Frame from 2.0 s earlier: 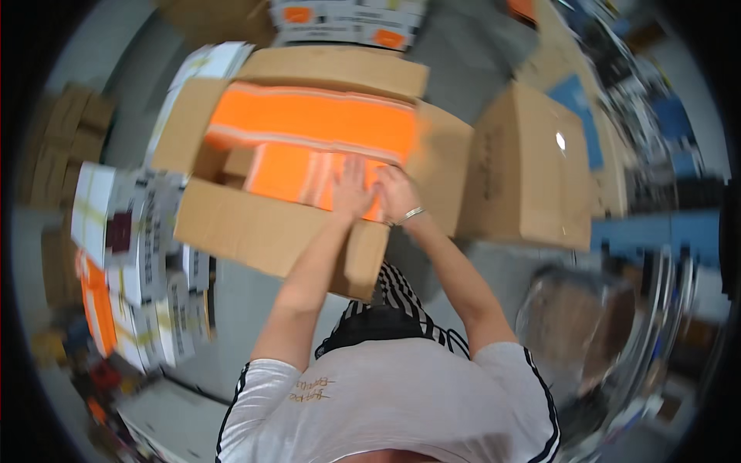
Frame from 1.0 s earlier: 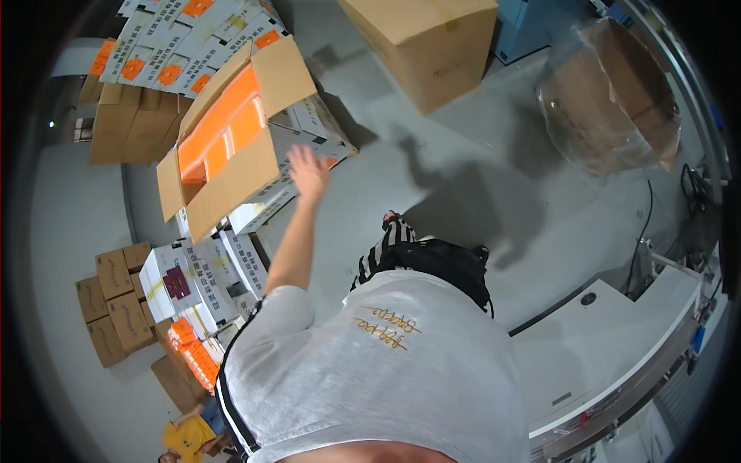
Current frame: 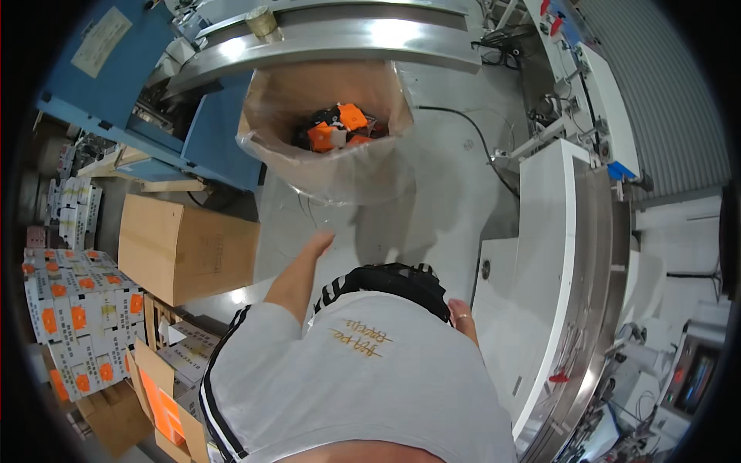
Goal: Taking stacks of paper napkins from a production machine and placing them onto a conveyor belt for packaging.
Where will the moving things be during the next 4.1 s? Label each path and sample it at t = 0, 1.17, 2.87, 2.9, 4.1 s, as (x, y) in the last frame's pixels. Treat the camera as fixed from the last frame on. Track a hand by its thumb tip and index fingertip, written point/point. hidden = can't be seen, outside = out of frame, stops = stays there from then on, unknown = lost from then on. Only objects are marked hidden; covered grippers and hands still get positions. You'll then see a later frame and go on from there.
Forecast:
left hand: (333, 235)/(330, 241) (488, 93)/(486, 96) outside outside outside
right hand: (448, 302)/(445, 302) (516, 98)/(511, 104) outside outside outside

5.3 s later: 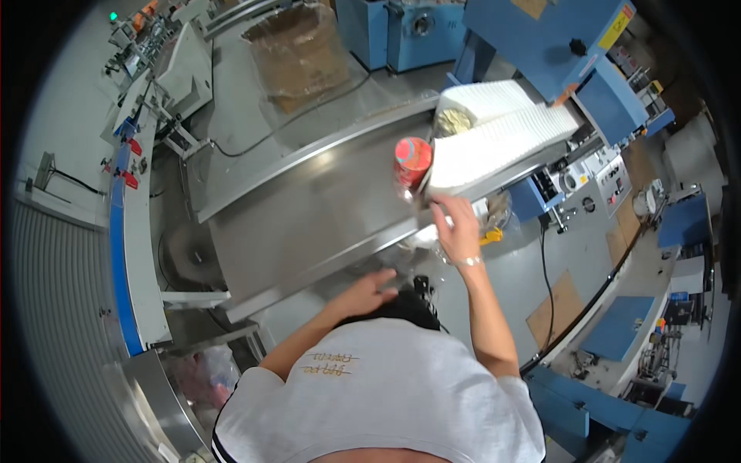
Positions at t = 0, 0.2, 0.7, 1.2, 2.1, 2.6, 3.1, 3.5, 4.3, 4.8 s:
red plastic canister: (411, 162) (411, 162) (409, 169) (395, 156) (394, 139) stops
can filled with pale yellow pieces: (453, 123) (453, 123) (453, 123) (453, 123) (439, 131) (425, 123) (429, 123) (438, 120) stops
long row of white napkins: (492, 150) (492, 150) (509, 147) (498, 150) (504, 148) (495, 150) stops
left hand: (393, 293)/(393, 274) (389, 232)/(389, 221) (408, 187)/(407, 163) (400, 170)/(387, 147) (457, 204)/(433, 189) (447, 208)/(422, 184) (443, 203)/(419, 182) (450, 198)/(412, 168) stops
right hand: (437, 209)/(437, 198) (403, 198)/(404, 181) (438, 200)/(434, 196) (444, 201)/(441, 197) (438, 137)/(436, 132) (414, 131)/(407, 122) (432, 129)/(429, 112) (532, 156)/(529, 152) (546, 155)/(550, 141) (543, 158)/(545, 144)

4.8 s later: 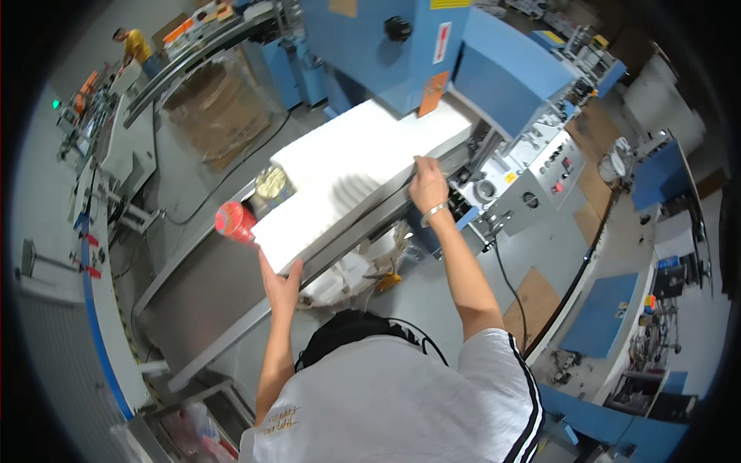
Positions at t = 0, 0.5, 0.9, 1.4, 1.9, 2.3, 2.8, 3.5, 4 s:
red plastic canister: (237, 222) (237, 222) (237, 222) (237, 222) (237, 222) (237, 222) (220, 221) (342, 174) (372, 175)
long row of white napkins: (342, 199) (337, 197) (332, 197) (319, 207) (222, 294) (232, 278) (238, 277) (248, 266) (248, 271)
left hand: (299, 262)/(262, 245) (268, 249)/(262, 241) (276, 244)/(264, 233) (270, 244)/(260, 232) (185, 328)/(183, 319) (201, 316)/(197, 312) (198, 318)/(189, 310) stops
right hand: (420, 176)/(417, 158) (397, 158)/(410, 148) (387, 163)/(408, 156) (372, 178)/(391, 173) (261, 277)/(272, 243) (271, 243)/(284, 209) (226, 235)/(222, 205) (347, 181)/(359, 144) (375, 169)/(380, 152)

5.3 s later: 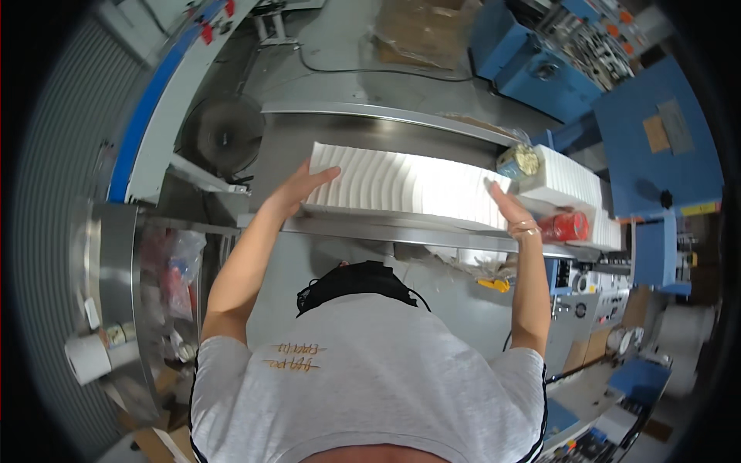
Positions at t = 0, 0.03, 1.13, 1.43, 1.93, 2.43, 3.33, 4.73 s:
long row of white napkins: (408, 185) (412, 185) (273, 157) (143, 249) (118, 266) (118, 276) (118, 264) (100, 268)
left hand: (336, 166)/(327, 156) (332, 164)/(325, 157) (222, 215)/(190, 181) (139, 297)/(120, 288) (113, 306)/(123, 308) (120, 284)/(136, 278) (134, 203)/(138, 195) (121, 217)/(110, 212)
right hand: (497, 180)/(487, 188) (500, 179)/(487, 187) (342, 133)/(349, 100) (159, 203)/(162, 170) (103, 228)/(117, 210) (92, 273)/(87, 258) (123, 317)/(119, 334) (126, 205)/(114, 206)

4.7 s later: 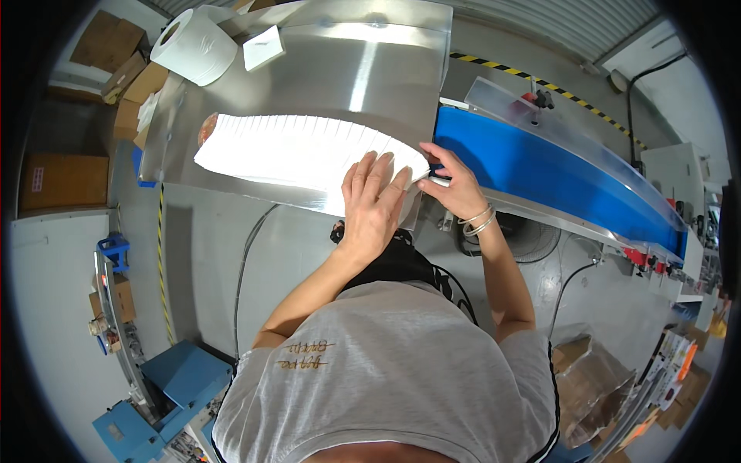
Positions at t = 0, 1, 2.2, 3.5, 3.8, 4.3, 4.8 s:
long row of white napkins: (307, 150) (299, 150) (296, 148) (289, 151) (285, 151) (287, 150) (280, 148)
small stack of white napkins: (426, 176) (564, 173) (564, 173) hidden hidden hidden hidden
small stack of white napkins: hidden (417, 165) (673, 234) (673, 234) (673, 234) (673, 234) hidden
small stack of white napkins: hidden hidden (484, 149) (640, 210) stops
small stack of white napkins: hidden hidden hidden hidden (382, 157) (487, 149) (570, 176)
left hand: (398, 195)/(407, 171) (387, 191)/(399, 173) (370, 174)/(375, 155) (355, 174)/(363, 150) (356, 176)/(368, 157) (348, 168)/(351, 148) (357, 174)/(362, 155)
right hand: (421, 184)/(423, 145) (433, 179)/(432, 147) (497, 148)/(504, 150) (397, 163)/(398, 128) (402, 166)/(403, 136) (502, 142)/(508, 146) (393, 170)/(390, 136)

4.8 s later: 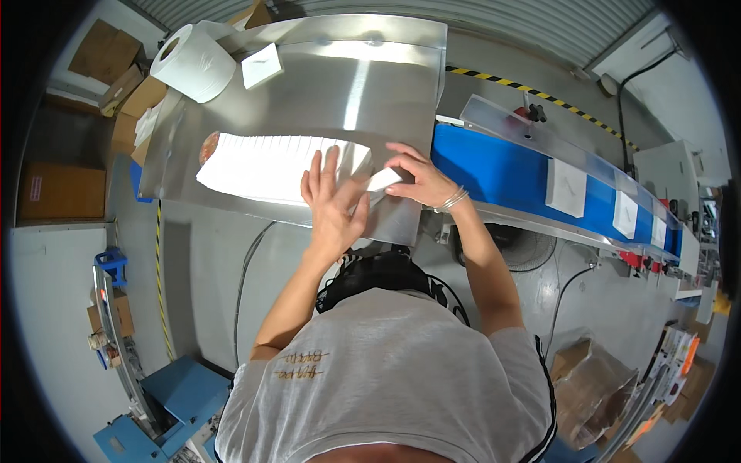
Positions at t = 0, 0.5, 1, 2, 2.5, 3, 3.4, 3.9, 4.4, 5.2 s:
long row of white napkins: (281, 169) (280, 169) (274, 170) (270, 167) (262, 167) (264, 166) (258, 166) (259, 166) (252, 165) (249, 165)
small stack of white napkins: (384, 181) (509, 170) (640, 210) (640, 210) (640, 210) hidden hidden hidden hidden hidden
small stack of white napkins: hidden hidden (402, 174) (616, 203) (616, 203) (616, 203) (616, 203) hidden hidden hidden
small stack of white napkins: hidden hidden hidden (440, 160) (618, 199) (618, 199) (618, 199) (618, 199) (618, 199) hidden
small stack of white napkins: hidden hidden hidden hidden (346, 168) (495, 168) (555, 185) stops
small stack of white napkins: hidden hidden hidden hidden hidden hidden (351, 177) (525, 176) stops
small stack of white napkins: hidden hidden hidden hidden hidden hidden hidden hidden (315, 174) (538, 175)
left hand: (358, 194)/(363, 175) (341, 186)/(347, 168) (340, 180)/(334, 158) (323, 181)/(326, 160) (332, 188)/(338, 170) (316, 179)/(321, 160) (320, 181)/(317, 154) (308, 176)/(309, 154) (314, 174)/(307, 153) (309, 181)/(307, 161)
right hand: (393, 189)/(389, 155) (519, 158)/(536, 150) (431, 160)/(433, 154) (475, 152)/(470, 158) (370, 184)/(361, 156) (502, 157)/(518, 152) (365, 176)/(362, 161) (474, 150)/(488, 133) (353, 179)/(347, 158) (342, 179)/(333, 149)

